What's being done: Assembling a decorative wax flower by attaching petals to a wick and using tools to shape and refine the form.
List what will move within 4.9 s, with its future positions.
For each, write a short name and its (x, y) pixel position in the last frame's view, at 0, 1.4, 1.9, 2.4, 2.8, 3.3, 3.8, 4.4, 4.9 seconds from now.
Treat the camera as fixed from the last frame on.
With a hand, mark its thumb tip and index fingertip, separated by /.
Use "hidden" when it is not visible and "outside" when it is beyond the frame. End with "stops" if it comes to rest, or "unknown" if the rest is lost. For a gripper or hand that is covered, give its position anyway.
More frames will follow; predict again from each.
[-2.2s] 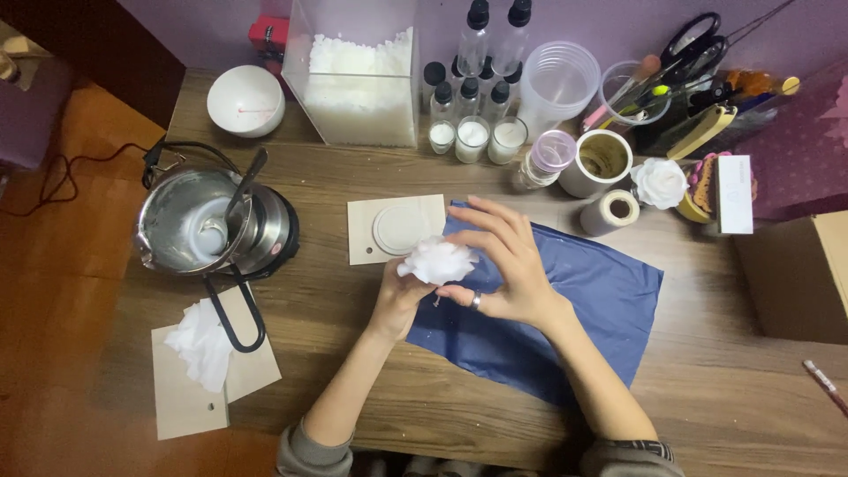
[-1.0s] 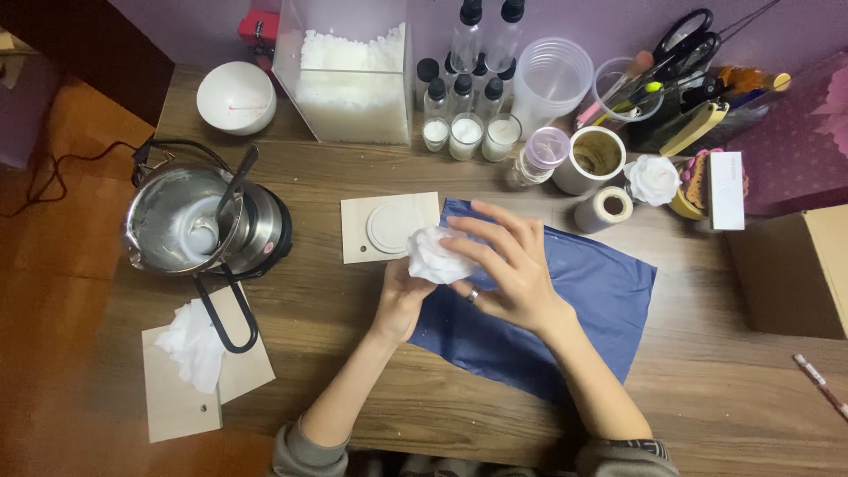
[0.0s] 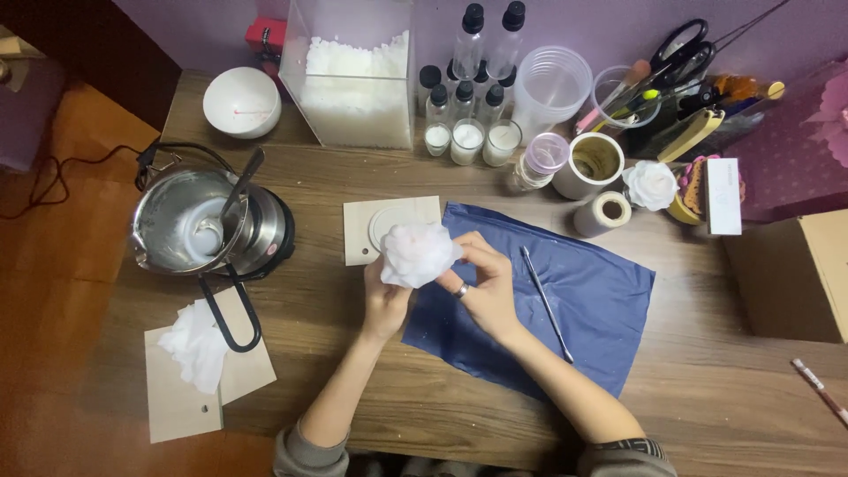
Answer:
white wax flower with pinkish center: (417, 253) (416, 254) (418, 253) (400, 243) (395, 244) (389, 246) (381, 248) (389, 265) (393, 267)
left hand: (413, 268)/(412, 246) (423, 266)/(420, 256) (425, 268)/(421, 261) (410, 258)/(406, 248) (392, 236)/(383, 222) (390, 238)/(388, 231) (395, 256)/(385, 248) (394, 261)/(377, 267) (410, 267)/(389, 266)
right hand: (429, 269)/(437, 263) (423, 280)/(437, 264) (433, 271)/(442, 275) (437, 276)/(442, 279) (214, 253)/(221, 242) (184, 208)/(180, 201) (385, 263)/(370, 249) (409, 289)/(406, 260) (409, 289)/(407, 253)

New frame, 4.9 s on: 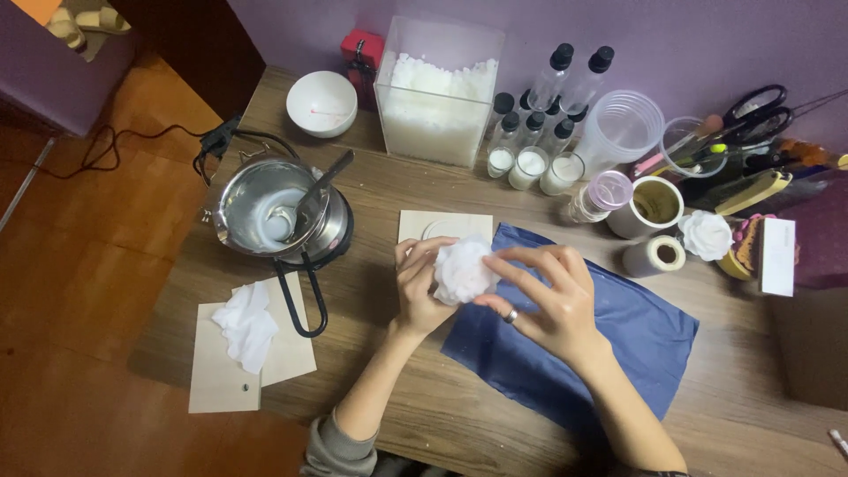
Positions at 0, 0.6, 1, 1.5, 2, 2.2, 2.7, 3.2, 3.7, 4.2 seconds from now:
white wax flower with pinkish center: (464, 270) (450, 262) (435, 250) (419, 256) (410, 261) (412, 259) (413, 235) (438, 237) (441, 240) (441, 247)
metal spoon: (322, 184) (322, 184) (322, 184) (322, 184) (305, 185) (309, 177) (293, 171) (290, 187) (284, 193) (278, 204)
left hand: (476, 274)/(456, 270) (452, 271)/(435, 254) (440, 255)/(421, 238) (420, 261)/(404, 235) (413, 280)/(402, 250) (412, 261)/(400, 249) (416, 245)/(404, 234) (437, 251)/(426, 242) (442, 251)/(431, 247) (444, 253)/(433, 249)
right hand: (480, 293)/(485, 259) (541, 247)/(540, 233) (529, 202)/(525, 204) (332, 158)/(335, 130) (301, 178)/(296, 160) (298, 154)/(289, 152) (297, 154)/(295, 152) (288, 188)/(306, 192) (275, 195)/(284, 196) (269, 206)/(280, 210)

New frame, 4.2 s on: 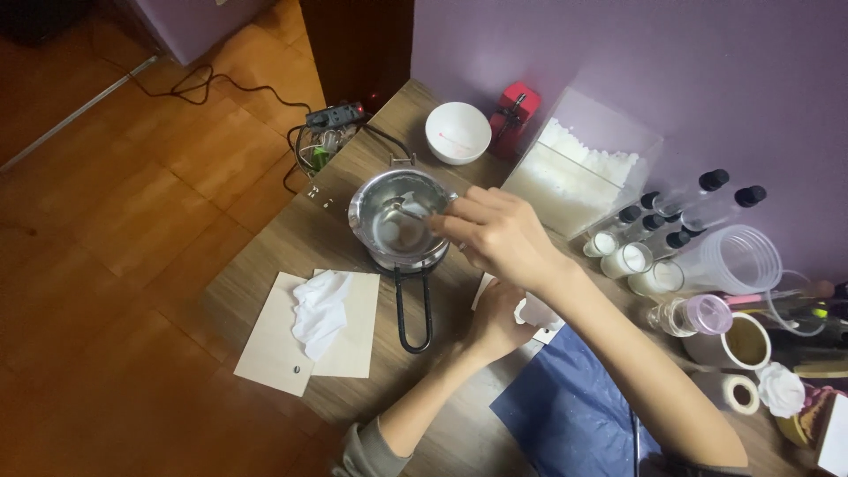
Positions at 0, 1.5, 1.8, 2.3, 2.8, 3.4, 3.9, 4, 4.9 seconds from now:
white wax flower with pinkish center: (538, 309) (546, 297) (545, 288) (550, 294) (536, 303) (539, 299) stops
metal spoon: (417, 216) (410, 230) (401, 232) (407, 217) (434, 194) (450, 210) (431, 235) (436, 226) (453, 229)
left hand: (538, 315)/(530, 307) (537, 311)/(535, 305) (545, 308)/(540, 291) (546, 317)/(538, 303) (531, 317)/(525, 302) (530, 312)/(519, 298) (535, 307)/(527, 295) (533, 309)/(524, 298) (535, 313)/(526, 304)
right hand: (440, 224)/(445, 230) (435, 216)/(420, 218) (421, 222)/(413, 235) (436, 195)/(428, 210) (452, 175)/(450, 193) (463, 195)/(470, 212) (445, 220)/(445, 227) (451, 216)/(452, 219) (448, 220)/(457, 221)

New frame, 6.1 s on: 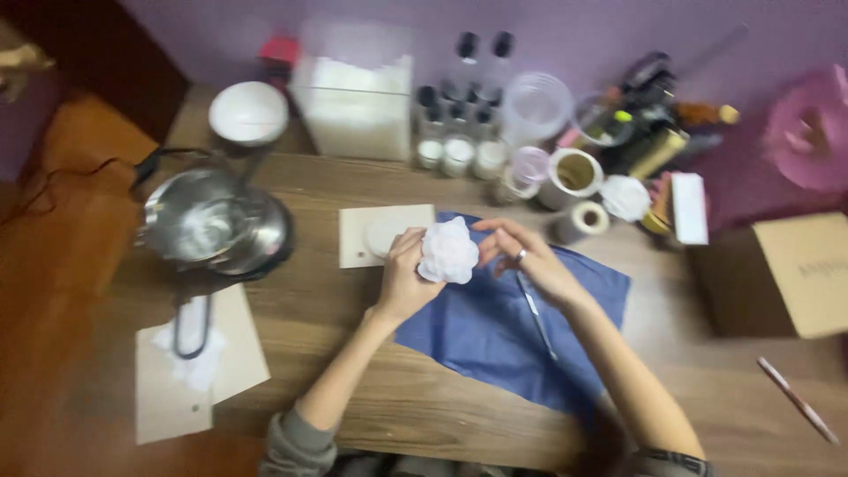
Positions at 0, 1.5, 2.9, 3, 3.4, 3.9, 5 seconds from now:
white wax flower with pinkish center: (448, 252) (650, 227) (608, 216) (605, 217) (603, 216) (600, 216) (592, 216)
small paper roll with cardboard core: (583, 221) (600, 221) hidden hidden hidden hidden (567, 228)
left hand: (450, 264)/(445, 248) (631, 237)/(657, 212) (601, 205)/(602, 203) (599, 205)/(598, 203) (593, 205)/(592, 204) (596, 201)/(595, 201) (357, 267)/(372, 275)
right hand: (496, 231)/(476, 228) (669, 239)/(648, 239) (631, 219)/(616, 213) (630, 221)/(613, 215) (629, 221)/(610, 212) (625, 222)/(610, 213) (320, 220)/(323, 181)

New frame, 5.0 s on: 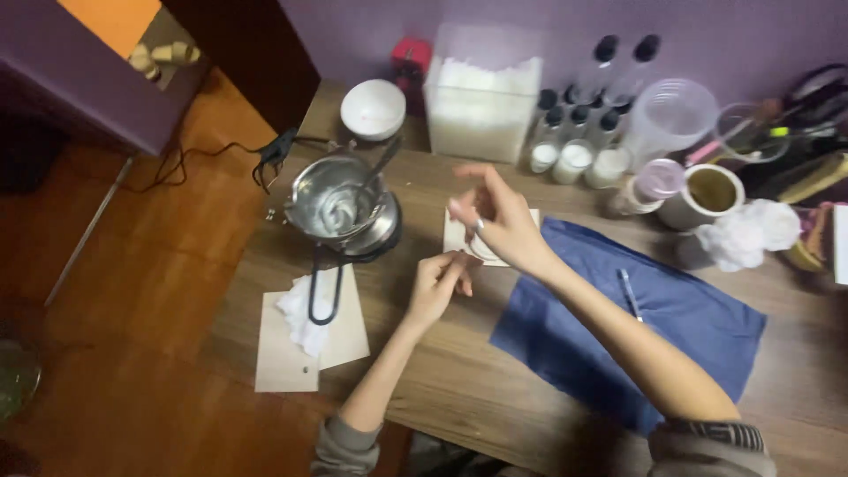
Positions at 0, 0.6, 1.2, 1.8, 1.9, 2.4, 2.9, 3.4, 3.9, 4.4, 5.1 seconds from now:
metal spoon: (378, 167) (375, 166) (382, 160) (385, 176) (388, 178) (392, 176) (396, 187) (389, 177) (384, 173) (383, 181) (485, 192)
left hand: (466, 258)/(479, 268) (297, 294)/(374, 271) (327, 309)/(370, 307) (356, 313)/(391, 309) (358, 313)/(391, 309) (358, 313)/(394, 304) (344, 316)/(389, 307) (318, 312)/(374, 293) (354, 266)/(370, 269) (360, 266)/(363, 282) (374, 276)/(374, 287)
right hand: (450, 208)/(455, 172) (381, 134)/(370, 148) (408, 124)/(396, 134) (414, 132)/(401, 147) (411, 137)/(401, 151) (419, 135)/(409, 149) (439, 147)/(422, 157) (434, 140)/(418, 149) (431, 137)/(413, 145) (431, 142)/(415, 151) (561, 156)/(537, 161)

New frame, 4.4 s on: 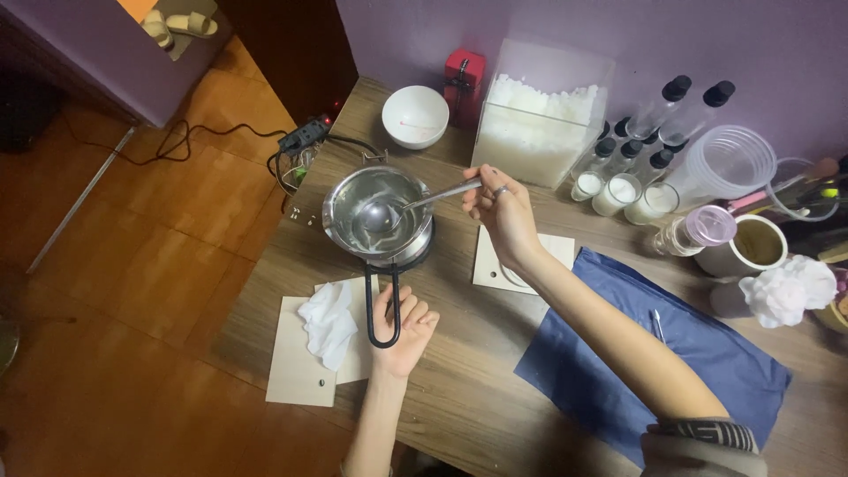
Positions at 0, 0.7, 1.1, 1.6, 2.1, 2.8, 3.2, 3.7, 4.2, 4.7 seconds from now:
metal spoon: (427, 200) (544, 227) (667, 341) (681, 371) stops
left hand: (392, 285)/(394, 302) (404, 296)/(404, 308) (511, 294)/(517, 307) (594, 330)/(600, 353) (591, 357)/(598, 376) (469, 294)/(467, 267) (469, 296)/(470, 271) (469, 298)/(471, 271) (474, 303)/(472, 274) (481, 308)/(478, 278)
right hand: (486, 167)/(466, 174) (631, 200)/(600, 200) (755, 338)/(723, 331) (759, 378)/(736, 374) stops

